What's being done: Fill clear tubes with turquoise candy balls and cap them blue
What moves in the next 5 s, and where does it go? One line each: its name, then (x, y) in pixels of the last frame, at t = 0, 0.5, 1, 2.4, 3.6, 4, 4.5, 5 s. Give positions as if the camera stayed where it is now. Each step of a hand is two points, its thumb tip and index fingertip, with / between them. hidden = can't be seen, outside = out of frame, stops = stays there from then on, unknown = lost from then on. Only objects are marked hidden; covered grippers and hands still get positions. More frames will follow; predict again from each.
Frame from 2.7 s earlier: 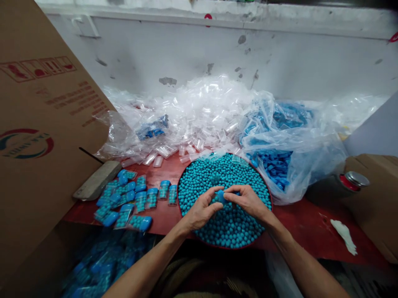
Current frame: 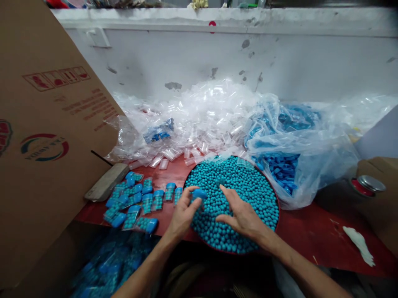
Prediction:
candy-filled tube with blue cap: (198, 197) (164, 194) stops
candy-filled clear tube: (222, 181) (221, 184) (220, 187) (221, 194) (218, 197) (219, 195) (218, 201) (219, 199)
blue plastic cap: hidden hidden hidden (245, 171) (228, 193) (221, 191) (221, 198) (220, 193)
left hand: (200, 198)/(199, 190) (204, 186)/(205, 176) (221, 187)/(221, 183) (223, 191)/(222, 190) (221, 197)/(221, 191) (223, 196)/(222, 184) (223, 201)/(225, 194) (224, 196)/(223, 184)
right hand: (220, 215)/(220, 187) (222, 184)/(217, 180) (235, 170)/(235, 171) (252, 176)/(247, 171) (232, 196)/(226, 190) (227, 193)/(221, 189) (231, 203)/(224, 195) (216, 219)/(220, 186)

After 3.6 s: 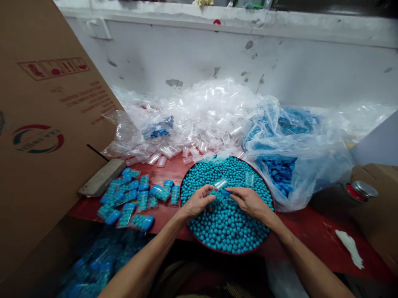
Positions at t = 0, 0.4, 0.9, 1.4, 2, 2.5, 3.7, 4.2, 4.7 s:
candy-filled clear tube: (215, 197) (216, 195) (214, 201) (216, 200) (220, 201) (156, 192) hidden hidden hidden
blue plastic cap: (225, 193) (218, 191) (218, 198) (218, 193) (219, 196) (158, 189) hidden hidden hidden
left hand: (218, 197)/(218, 192) (220, 196)/(219, 184) (220, 201)/(222, 194) (221, 197)/(220, 185) (224, 199)/(224, 192) (163, 191)/(165, 182) (215, 217)/(217, 199) (198, 173)/(200, 165) unknown
right hand: (229, 196)/(223, 191) (224, 194)/(218, 189) (227, 204)/(221, 195) (212, 219)/(217, 186) (212, 216)/(221, 189) (232, 196)/(230, 182) (222, 224)/(216, 213) (233, 189)/(222, 190) (230, 144)/(228, 143)

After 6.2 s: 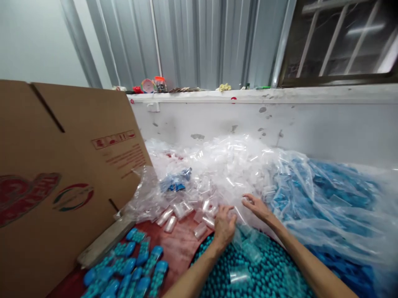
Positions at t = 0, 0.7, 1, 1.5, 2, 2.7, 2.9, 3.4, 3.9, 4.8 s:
left hand: (235, 218)/(235, 209) (240, 244)/(248, 235) (235, 268)/(231, 248) outside/(240, 285) outside outside outside outside outside outside
right hand: (243, 203)/(241, 198) (262, 232)/(254, 225) (269, 252)/(263, 235) (253, 262)/(248, 241) outside outside outside/(249, 273) outside outside outside

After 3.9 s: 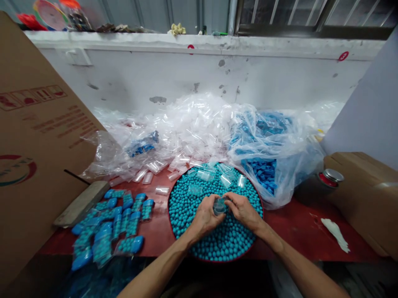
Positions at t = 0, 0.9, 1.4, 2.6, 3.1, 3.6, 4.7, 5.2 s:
bunch of clear plastic tubes: (219, 206) (218, 210) (213, 204) (212, 206) (212, 200) (215, 205) (208, 202) (209, 205)
left hand: (222, 212)/(222, 201) (220, 209)/(219, 201) (216, 210)/(214, 198) (213, 212)/(211, 197) (217, 207)/(212, 185) (212, 214)/(213, 193) (215, 215)/(208, 188) (217, 220)/(207, 188)
right hand: (226, 201)/(221, 202) (224, 193)/(222, 199) (232, 184)/(229, 184) (200, 183)/(197, 182) (214, 191)/(207, 188) (224, 178)/(224, 171) (222, 187)/(217, 182) (222, 203)/(218, 202)

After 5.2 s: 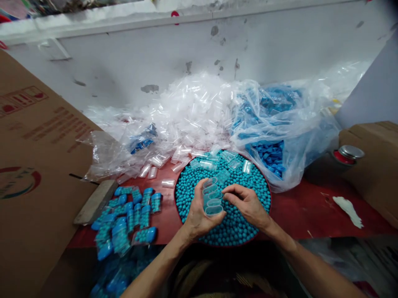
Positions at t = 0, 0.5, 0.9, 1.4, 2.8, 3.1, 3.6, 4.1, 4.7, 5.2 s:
bunch of clear plastic tubes: (213, 199) (218, 195) (211, 189) (202, 187) (217, 204) (214, 208) (217, 204) (216, 202) (220, 201) (222, 201)
left hand: (222, 212)/(209, 181) (219, 206)/(214, 180) (210, 199)/(208, 183) (204, 188)/(202, 180) (218, 214)/(216, 192) (216, 213)/(214, 196) (219, 218)/(215, 190) (215, 212)/(215, 191) (218, 212)/(220, 188) (220, 216)/(223, 188)
right hand: (226, 195)/(222, 194) (220, 198)/(220, 188) (222, 185)/(222, 182) (214, 193)/(209, 188) (223, 199)/(214, 194) (208, 182)/(201, 172) (221, 196)/(213, 194) (216, 187)/(211, 187) (228, 181)/(224, 175) (224, 188)/(213, 180)

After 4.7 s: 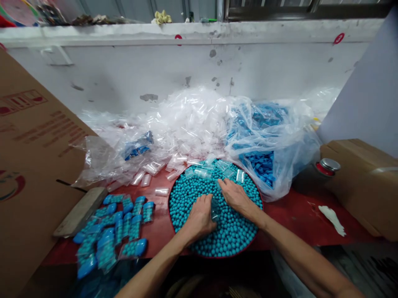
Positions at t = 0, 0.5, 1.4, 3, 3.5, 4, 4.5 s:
bunch of clear plastic tubes: (215, 209) (217, 210) (190, 204) (209, 202) stops
left hand: (213, 221)/(215, 197) (215, 225)/(218, 196) (192, 213)/(189, 185) (218, 208)/(201, 183) (222, 206)/(200, 181) (222, 210)/(203, 182) (220, 211)/(207, 183)
right hand: (223, 190)/(220, 184) (220, 196)/(209, 189) (207, 245)/(202, 238) (224, 175)/(216, 174) (224, 181)/(220, 181) (227, 172)/(218, 175) (209, 177)/(205, 175)

